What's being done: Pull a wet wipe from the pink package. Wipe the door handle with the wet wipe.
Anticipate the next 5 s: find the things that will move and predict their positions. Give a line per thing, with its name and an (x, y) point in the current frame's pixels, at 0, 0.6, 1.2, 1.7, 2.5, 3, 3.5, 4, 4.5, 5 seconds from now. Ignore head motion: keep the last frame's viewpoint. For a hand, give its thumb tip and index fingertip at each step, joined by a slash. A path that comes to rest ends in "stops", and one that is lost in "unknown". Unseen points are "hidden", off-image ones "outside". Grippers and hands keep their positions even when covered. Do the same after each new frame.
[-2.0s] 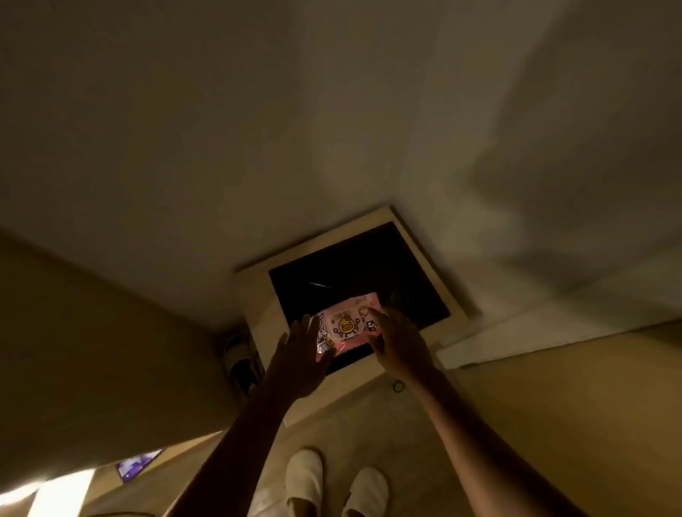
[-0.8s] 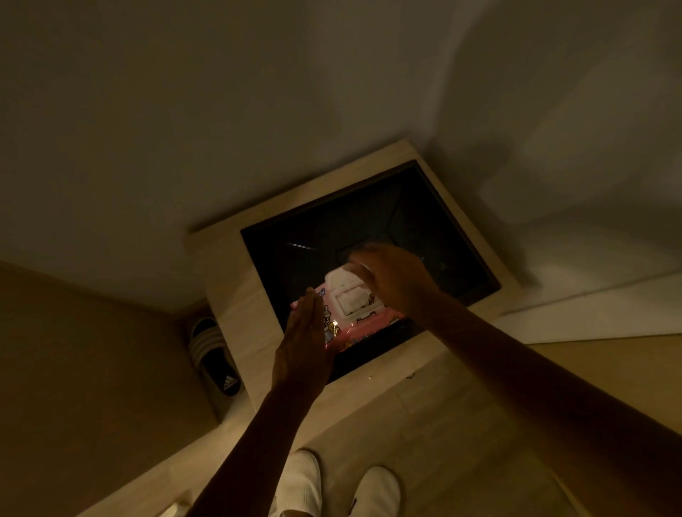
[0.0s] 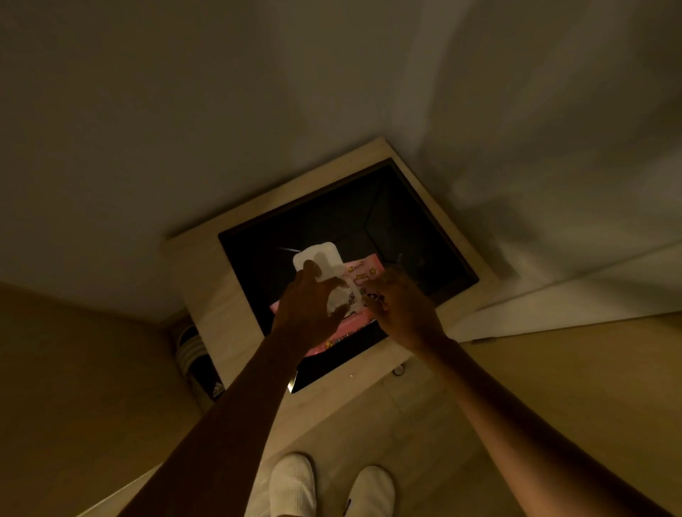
pink wet wipe package: (337, 304) (328, 310) (340, 308) (350, 310) (333, 309) (333, 309) (333, 309) (333, 309) hidden hidden
white wet wipe: hidden hidden (336, 293) (368, 259) hidden hidden hidden hidden hidden hidden
left hand: (347, 307)/(338, 279) (320, 310)/(311, 293) (337, 311)/(322, 287) (332, 322)/(319, 291) unknown
right hand: (363, 299)/(363, 282) (336, 302)/(341, 285) (346, 283)/(345, 289) (394, 243)/(395, 247) unknown

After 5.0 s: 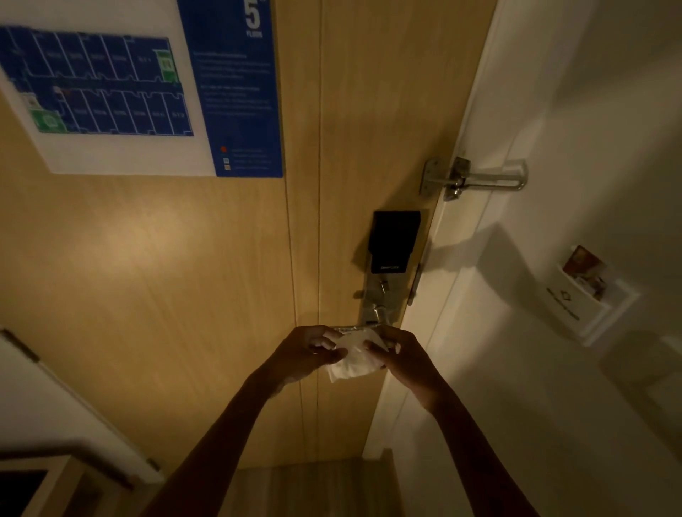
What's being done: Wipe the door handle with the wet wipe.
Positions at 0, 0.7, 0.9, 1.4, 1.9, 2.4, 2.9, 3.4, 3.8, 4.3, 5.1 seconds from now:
white wet wipe: (355, 355) (369, 349) (373, 354) (383, 346) (391, 350) (398, 352) (396, 349) (379, 332) (377, 333) (367, 335) (373, 331)
left hand: (346, 351)/(342, 337) (343, 337)/(345, 333) (348, 336)/(348, 334) (344, 346)/(353, 350) (366, 349)/(370, 335) (375, 361)/(381, 356) (372, 361)/(380, 355) (353, 331)/(355, 325) (357, 316)/(361, 309) (359, 317)/(364, 308) (356, 323)/(352, 329)
right hand: (363, 341)/(363, 331) (388, 347)/(386, 339) (395, 341)/(384, 342) (386, 342)/(381, 323) (394, 346)/(381, 327) (406, 349)/(388, 338) (387, 331)/(383, 319) (391, 335)/(393, 327) (386, 308)/(377, 307) (382, 314)/(375, 307) (394, 295)/(392, 292)

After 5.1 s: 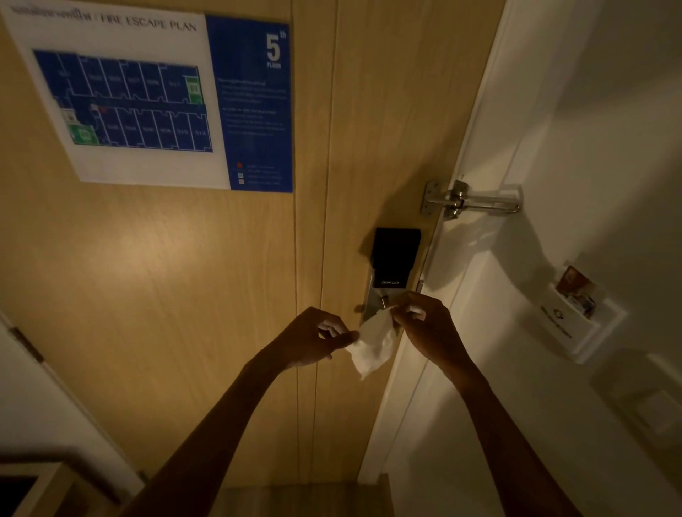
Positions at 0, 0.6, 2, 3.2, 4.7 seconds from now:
white wet wipe: (372, 342) (366, 335) (362, 371) (364, 377) (411, 368)
left hand: (356, 334)/(352, 340) (348, 303)/(346, 318) (351, 343)/(350, 336) (342, 359)/(344, 352) (329, 345)/(327, 343)
right hand: (393, 308)/(392, 305) (406, 323)/(404, 325) (383, 348)/(372, 352) (386, 360)/(383, 362) (419, 357)/(415, 357)

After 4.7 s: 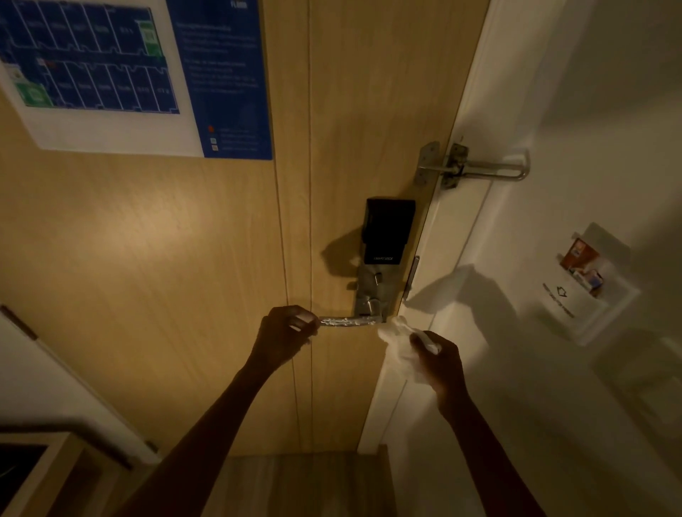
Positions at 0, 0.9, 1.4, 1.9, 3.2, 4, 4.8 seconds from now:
white wet wipe: (404, 348) (381, 322) (371, 324) (372, 325) (347, 334) (326, 336) (342, 333)
left hand: (318, 324)/(316, 321) (317, 323)/(318, 321) (319, 324)/(322, 320) (322, 325)/(322, 321) (301, 298)/(318, 317) (290, 299)/(316, 318) (294, 296)/(319, 317)
right hand: (413, 337)/(408, 336) (374, 332)/(375, 309) (374, 339)/(371, 314) (373, 327)/(371, 310) (343, 331)/(338, 314) (321, 322)/(324, 311) (333, 330)/(333, 322)

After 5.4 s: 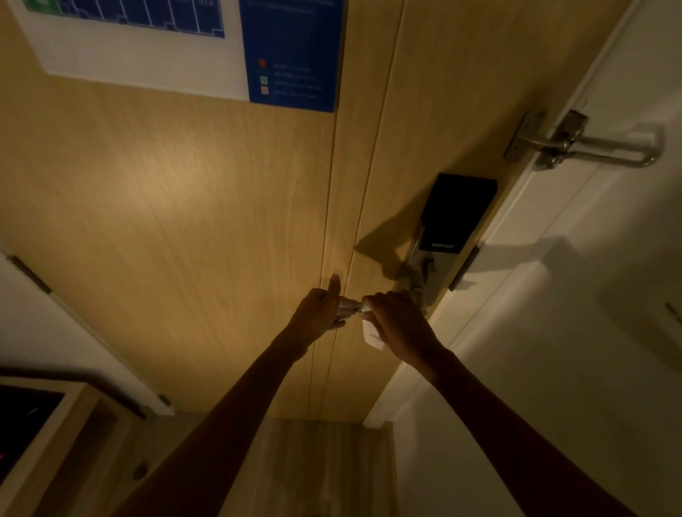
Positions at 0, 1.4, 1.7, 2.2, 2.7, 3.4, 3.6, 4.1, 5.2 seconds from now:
white wet wipe: (371, 328) (412, 322) (441, 318) (429, 322) (408, 319) (391, 315) (399, 315) (378, 315) (357, 311)
left hand: (337, 276)/(360, 302) (341, 272)/(359, 306) (342, 271)/(358, 308) (344, 271)/(360, 310) (342, 272)/(358, 303) (341, 275)/(361, 307) (339, 275)/(359, 306) (334, 273)/(356, 306) (320, 272)/(355, 300)
right hand: (364, 318)/(364, 306) (410, 322)/(407, 306) (451, 307)/(452, 297) (418, 316)/(421, 303) (405, 319)/(405, 305) (394, 323)/(391, 308) (404, 325)/(400, 308) (386, 325)/(385, 305) (357, 312)/(356, 305)

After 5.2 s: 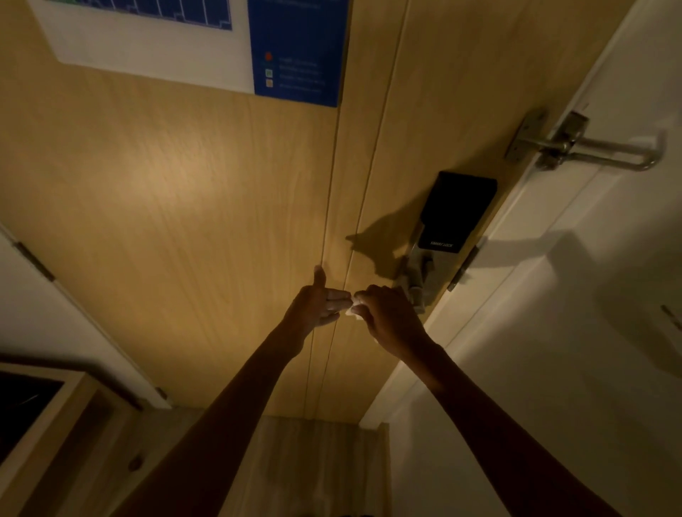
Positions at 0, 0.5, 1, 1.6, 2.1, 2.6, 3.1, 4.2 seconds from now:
white wet wipe: (355, 307) (376, 315) (361, 312) (370, 314) (379, 315) (368, 313) (385, 308) (391, 311)
left hand: (319, 267)/(354, 296) (322, 269)/(351, 294) (325, 266)/(355, 294) (327, 271)/(355, 299) (351, 304)/(354, 297) stops
right hand: (355, 308)/(354, 301) (374, 316)/(376, 305) (367, 323)/(369, 306) (370, 318)/(371, 303) (377, 314)/(377, 304) (369, 319)/(368, 305) (389, 319)/(383, 306) (390, 317)/(387, 307)

